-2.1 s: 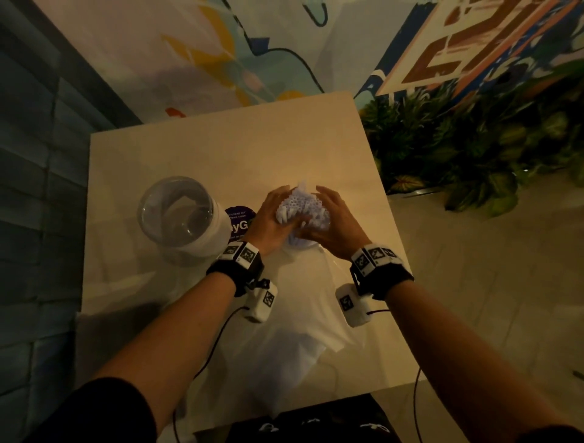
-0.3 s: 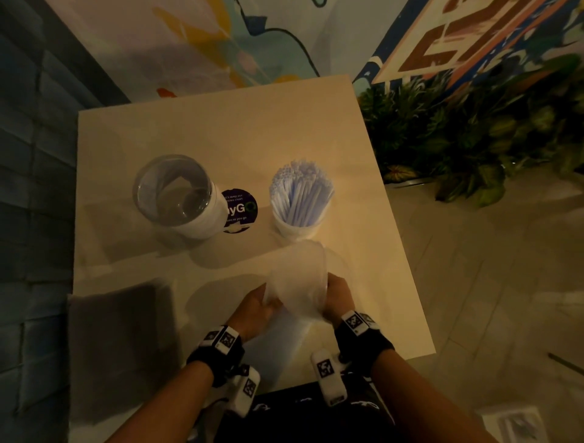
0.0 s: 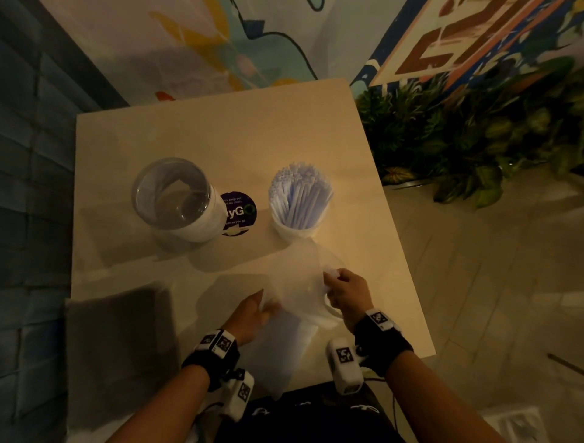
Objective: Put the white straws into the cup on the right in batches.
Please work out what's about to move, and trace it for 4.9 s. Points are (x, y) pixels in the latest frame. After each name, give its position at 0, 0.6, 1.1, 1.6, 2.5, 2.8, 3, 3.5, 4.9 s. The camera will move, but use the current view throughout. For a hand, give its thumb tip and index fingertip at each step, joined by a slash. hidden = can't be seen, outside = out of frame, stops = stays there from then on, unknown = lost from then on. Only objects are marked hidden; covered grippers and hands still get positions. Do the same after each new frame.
translucent plastic bag for white straws: (292, 306) (293, 313) (293, 316) (290, 321) (293, 317) (300, 323) (301, 324) (295, 317) (298, 319)
bunch of white straws: hidden (342, 277) (358, 277) (417, 173) hidden hidden hidden hidden hidden
bunch of white straws: hidden hidden hidden hidden hidden hidden hidden (351, 277) (240, 226)
left hand: (281, 301)/(280, 285) (283, 307)/(290, 294) (285, 313)/(289, 308) (279, 311)/(283, 307) (284, 312)/(288, 305) (287, 306)/(293, 297) (293, 304)/(299, 298) (287, 304)/(291, 300) (280, 221)/(276, 253)
right hand: (320, 278)/(326, 282) (323, 277)/(318, 281) (374, 233)/(371, 259) (449, 102)/(436, 153) (339, 289)/(335, 301) (323, 314)/(334, 304) (316, 306)/(321, 298) (332, 269)/(334, 288) (337, 224)/(327, 232)

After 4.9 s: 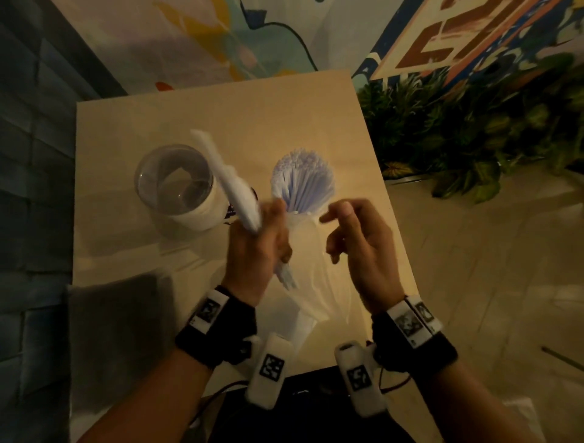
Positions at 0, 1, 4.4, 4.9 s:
bunch of white straws: (245, 206) (362, 240) hidden hidden
left hand: (284, 202)/(280, 232) (312, 255)/(326, 270) (304, 278)/(303, 271) (287, 276)/(287, 272)
right hand: (340, 205)/(330, 214) (339, 213)/(341, 244) (323, 277)/(324, 265) (343, 244)/(344, 250)

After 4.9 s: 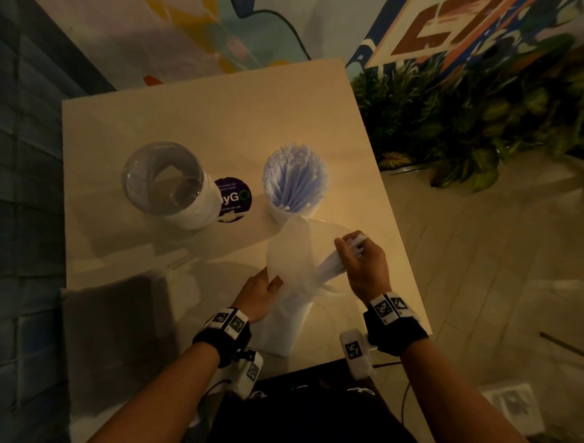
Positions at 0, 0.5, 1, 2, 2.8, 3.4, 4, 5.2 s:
translucent plastic bag for white straws: (294, 285) (285, 288) (281, 284) stops
bunch of white straws: (333, 262) (352, 245) (355, 232) (263, 208) (374, 201) hidden hidden hidden
left hand: (283, 273)/(283, 269) (266, 269)/(254, 242) (359, 239)/(351, 230) (329, 208)/(305, 237) (323, 270)/(304, 278) (276, 232)/(255, 220) (305, 212)/(280, 157) (292, 192)/(266, 156)
right hand: (339, 240)/(339, 247) (362, 218)/(365, 222) (341, 216)/(347, 218) (348, 215)/(291, 228) (381, 150)/(380, 193) (311, 139)/(319, 128) (298, 216)/(311, 158) (300, 195)/(319, 146)

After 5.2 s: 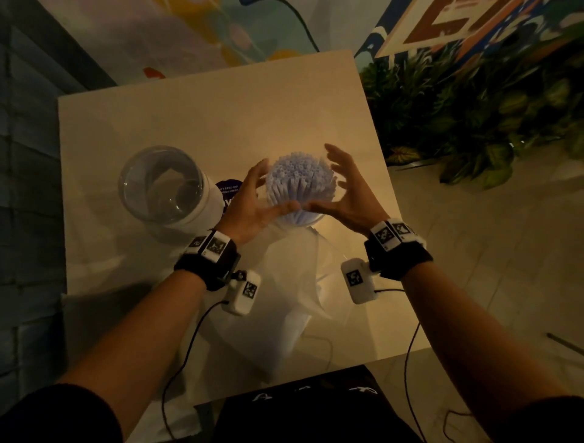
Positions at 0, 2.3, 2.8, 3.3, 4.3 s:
bunch of white straws: hidden hidden (325, 300) (403, 297) (250, 197)
left hand: (296, 204)/(269, 162) (232, 283)/(232, 296) (218, 288)/(217, 302) (230, 278)/(208, 270) (290, 169)/(259, 207)

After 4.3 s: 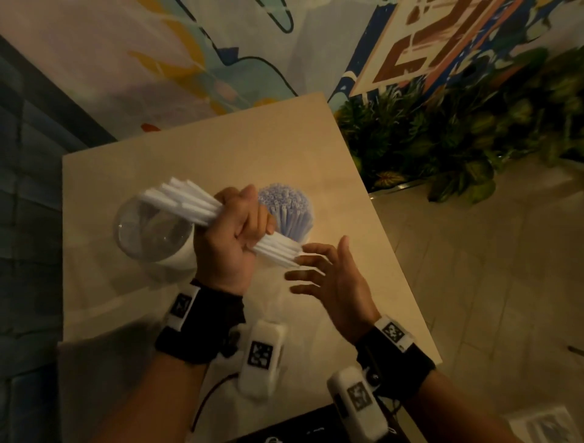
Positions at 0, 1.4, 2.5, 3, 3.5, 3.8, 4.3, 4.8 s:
translucent plastic bag for white straws: (278, 315) (264, 314) (278, 328) (279, 333) (264, 325) (267, 324) (281, 342) (281, 342)
bunch of white straws: hidden hidden hidden hidden (336, 308) (403, 314) (277, 286) (206, 284)
left hand: (257, 195)/(232, 230) (196, 293)/(190, 291) (222, 303)/(222, 312) (219, 304)/(214, 308) (198, 323)/(191, 326) (201, 332)/(197, 332) (243, 310)/(220, 283) (203, 241)/(189, 275)
right hand: (344, 236)/(302, 251) (327, 301)/(318, 308) unknown

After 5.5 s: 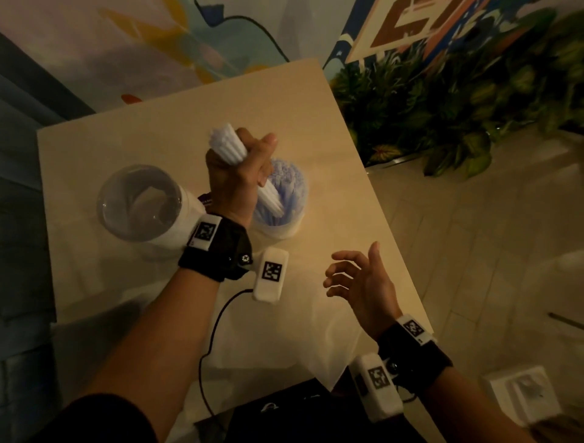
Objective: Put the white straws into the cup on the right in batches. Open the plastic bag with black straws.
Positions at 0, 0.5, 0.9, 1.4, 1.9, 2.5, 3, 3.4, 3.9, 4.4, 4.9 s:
translucent plastic bag for white straws: (287, 329) (287, 329) (287, 329) (287, 329) (287, 329) (282, 311) (332, 294) (300, 341) stops
plastic bag of black straws: (91, 352) (91, 352) (91, 352) (91, 352) (91, 352) (119, 384) (122, 357) (107, 352) (120, 354) (109, 370) (120, 363)
empty clear plastic cup: (149, 208) (149, 208) (149, 208) (149, 208) (149, 208) (149, 208) (149, 208) (149, 208) (167, 216) (179, 227) (186, 224)
bunch of white straws: (248, 172) (271, 189) hidden hidden hidden hidden hidden hidden hidden hidden hidden
left hand: (274, 139)/(254, 161) (268, 180)/(234, 150) (287, 226)/(252, 176) (285, 220)/(255, 170) (285, 209)/(251, 164) (127, 433)/(119, 395) (160, 385)/(133, 352) (151, 375)/(136, 361) (159, 439)/outside outside (158, 441)/outside
right hand: (375, 241)/(333, 258) (311, 224)/(323, 205) (273, 223)/(286, 166) (272, 219)/(288, 163) (278, 212)/(295, 157) (256, 352)/(229, 325) (332, 327)/(305, 316) (186, 316)/(177, 296) (161, 247)/(165, 242) (168, 270)/(166, 242) (238, 338)/(244, 342)

